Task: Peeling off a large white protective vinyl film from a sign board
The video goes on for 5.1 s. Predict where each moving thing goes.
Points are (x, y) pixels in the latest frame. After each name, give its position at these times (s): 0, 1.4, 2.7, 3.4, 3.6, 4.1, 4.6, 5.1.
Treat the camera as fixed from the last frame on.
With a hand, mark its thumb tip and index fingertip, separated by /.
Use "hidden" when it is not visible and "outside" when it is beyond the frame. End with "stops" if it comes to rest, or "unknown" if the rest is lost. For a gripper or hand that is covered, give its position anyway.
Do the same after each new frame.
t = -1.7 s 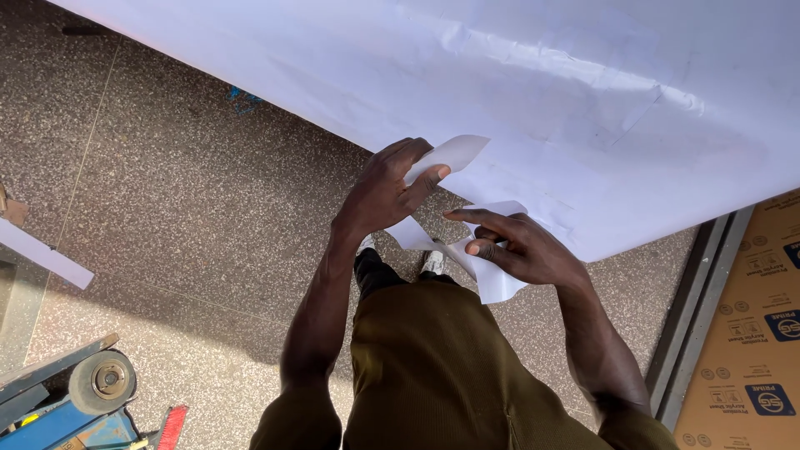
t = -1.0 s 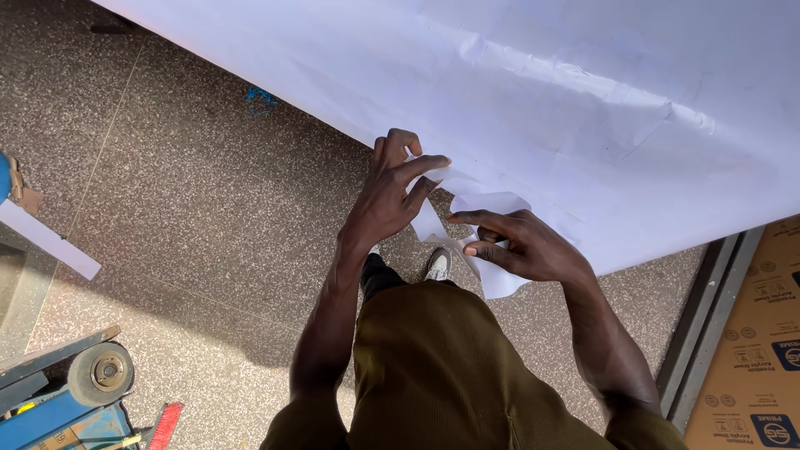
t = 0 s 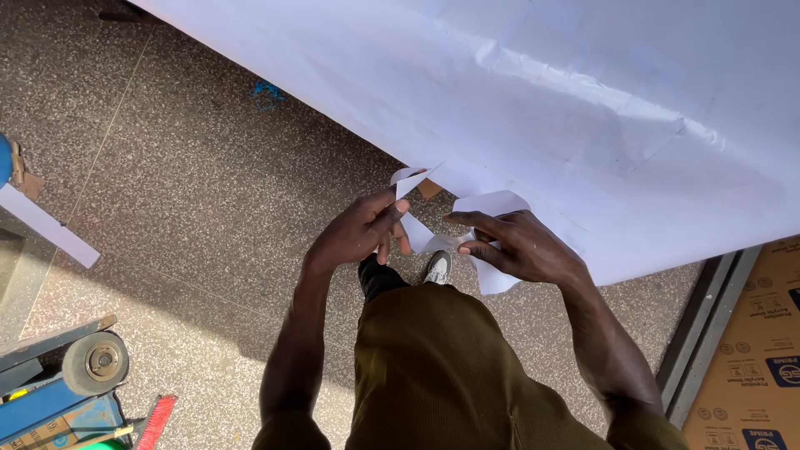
long white vinyl strip: (444, 241) (451, 245) (445, 220) (484, 186) (495, 204) (433, 227) (412, 240) (422, 247)
left hand: (405, 203)/(420, 207) (453, 250)/(441, 234) (380, 239)/(385, 214) (347, 216)/(339, 178) (317, 204)/(323, 188) (343, 178)/(356, 170) (364, 199)/(377, 181) (400, 226)/(415, 222)
right hand: (463, 247)/(446, 218) (457, 273)/(426, 224) (608, 233)/(586, 226) outside/(785, 164) (775, 171)/(764, 173) (527, 198)/(519, 206) (453, 222)/(442, 220) (432, 223)/(412, 199)

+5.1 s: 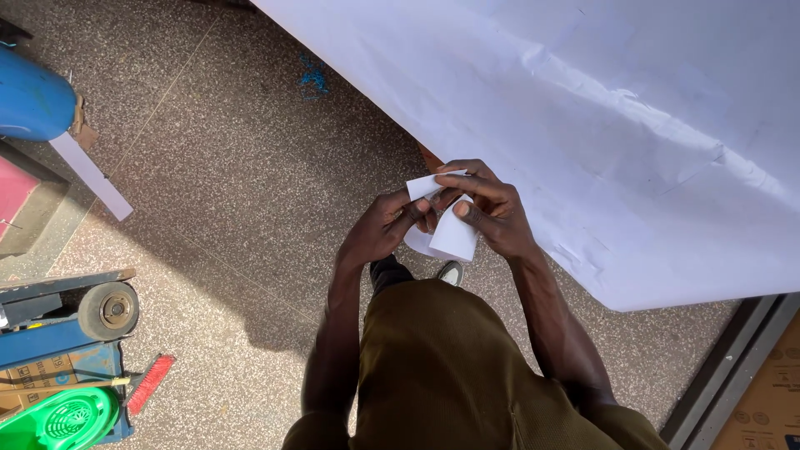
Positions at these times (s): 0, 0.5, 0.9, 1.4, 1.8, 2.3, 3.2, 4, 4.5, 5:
long white vinyl strip: (444, 228) (406, 218) (363, 189) (320, 128) (308, 109) (273, 74) (132, 22) (160, 19) (243, 0) outside
large white vinyl sheet: (612, 119) (612, 119) (612, 119) (612, 119) (612, 119) (612, 119) (612, 119) (612, 119) outside outside
left hand: (425, 205)/(440, 205) (369, 219)/(351, 174) (322, 169)/(336, 159) (302, 116)/(305, 99) (288, 101)/(297, 83) (220, 55)/(253, 57) (141, 46)/(148, 5) (161, 39)/(174, 2) (238, 20)/outside outside
right hand: (458, 203)/(441, 178) (422, 196)/(405, 171) (368, 151)/(356, 122) (325, 106)/(322, 73) (313, 89)/(307, 58) (281, 62)/(268, 40) (144, 40)/outside (297, 24)/outside outside outside

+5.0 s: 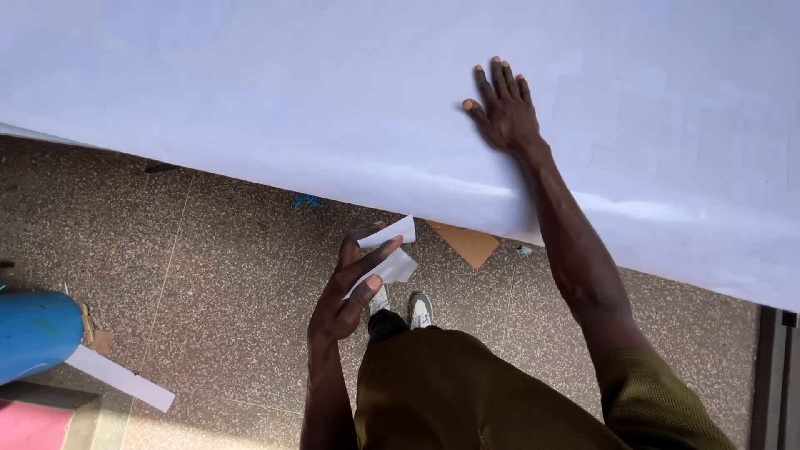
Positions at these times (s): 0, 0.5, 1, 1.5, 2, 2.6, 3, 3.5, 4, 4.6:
long white vinyl strip: (390, 254) (379, 240) (382, 223) (397, 212) (379, 193) (299, 205) (335, 206) (445, 182) (444, 169) (404, 188)
large white vinyl sheet: (462, 112) (436, 97) (440, 84) (419, 48) outside (446, 20) (396, 47) (451, 12) (440, 23) (439, 44)
left hand: (373, 278)/(398, 241) (362, 255)/(394, 232) (359, 246)/(395, 225) (377, 230)/(410, 208) (364, 219)/(391, 191) (275, 225)/(314, 201) (309, 226)/(356, 216) (418, 198)/(457, 190) (428, 185)/(451, 168) (370, 211)/(407, 185)
right hand: (466, 103)/(478, 66) (452, 162)/(460, 127) (463, 106)/(473, 74) (463, 52)/(476, 18) outside (408, 54)/(409, 21) (479, 118)/(495, 90) (509, 38)/(524, 11) (465, 44)/(459, 16) (432, 160)/(422, 143)

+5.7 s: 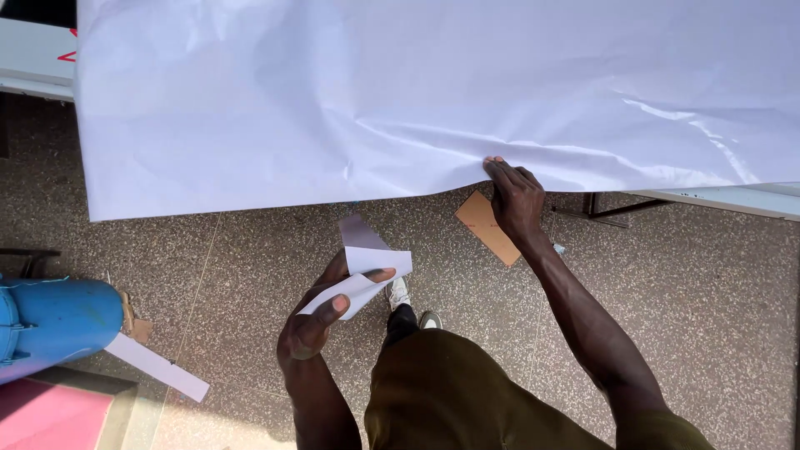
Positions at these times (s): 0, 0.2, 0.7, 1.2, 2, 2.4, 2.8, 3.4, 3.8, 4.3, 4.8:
long white vinyl strip: (365, 265) (393, 309) (469, 339) (476, 289) (452, 227) (455, 219) (451, 212) (492, 188) (508, 186) (510, 185) (474, 194)
large white vinyl sheet: (450, 94) (459, 108) (470, 91) (484, 50) (472, 42) (489, 60) (530, 79) (609, 90) (643, 82) (663, 85) (648, 88)
left hand: (345, 299)/(388, 268) (379, 332)/(417, 300) (452, 340)/(482, 326) (457, 287)/(488, 282) (435, 229)/(467, 232) (436, 219)/(460, 209) (436, 210)/(456, 199) (481, 185)/(505, 183) (498, 188)/(516, 184) (497, 182)/(513, 176) (458, 193)/(462, 156)
right hand: (493, 174)/(483, 164) (518, 199)/(508, 187) (549, 218)/(521, 179) (556, 153)/(561, 114) (492, 83)/(499, 54) (532, 116)/(549, 85) (632, 116)/(657, 97) (581, 106)/(595, 78) (565, 109)/(574, 80) (572, 96)/(596, 58) (541, 109)/(550, 82)

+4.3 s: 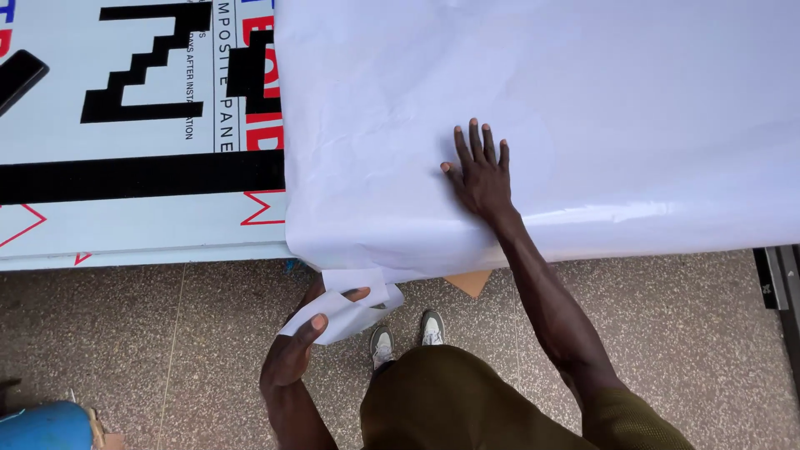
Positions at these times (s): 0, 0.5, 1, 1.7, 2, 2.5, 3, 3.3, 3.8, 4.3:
long white vinyl strip: (350, 306) (327, 315) (281, 335) (143, 335) (106, 317) outside outside outside outside outside
large white vinyl sheet: (544, 125) (529, 132) (512, 135) (460, 147) stops
left hand: (323, 318)/(363, 288) (302, 325)/(316, 273) (259, 348)/(265, 293) (139, 356)/(167, 312) (112, 339)/(131, 295) (14, 317)/outside outside outside outside outside
right hand: (444, 166)/(457, 127) (414, 188)/(422, 156) (391, 188)/(403, 162) (241, 288)/(225, 278) (186, 306)/(179, 290) (91, 255)/(80, 252) outside outside (6, 285)/(22, 290) outside

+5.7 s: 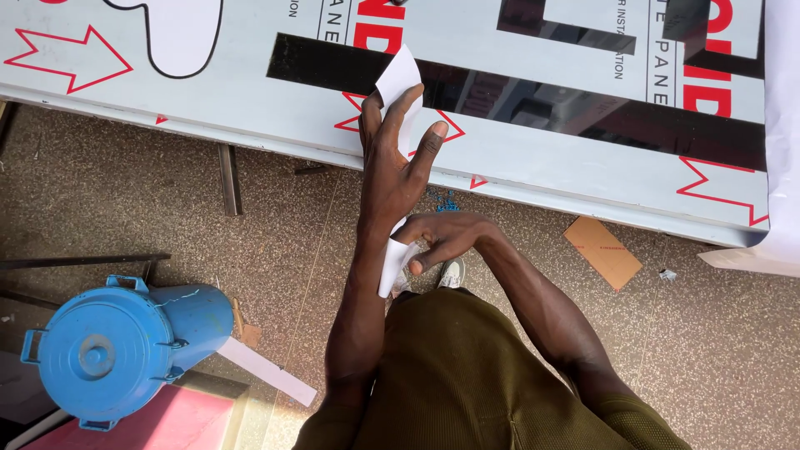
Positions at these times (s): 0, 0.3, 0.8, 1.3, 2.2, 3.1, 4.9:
long white vinyl strip: (398, 231) (396, 258) (410, 228) (410, 205) (354, 259) (358, 261) (470, 233)
left hand: (440, 127)/(423, 91) (457, 139)/(437, 99) (452, 130)/(430, 87) (424, 124)/(403, 85) (321, 167)/(292, 123) (206, 250)/(143, 120) outside
right hand: (415, 275)/(392, 282) (418, 272)/(394, 270) (425, 224)/(395, 210) (382, 295)/(392, 221) (415, 244)/(408, 221) (431, 234)/(451, 202) (482, 254)/(470, 181)

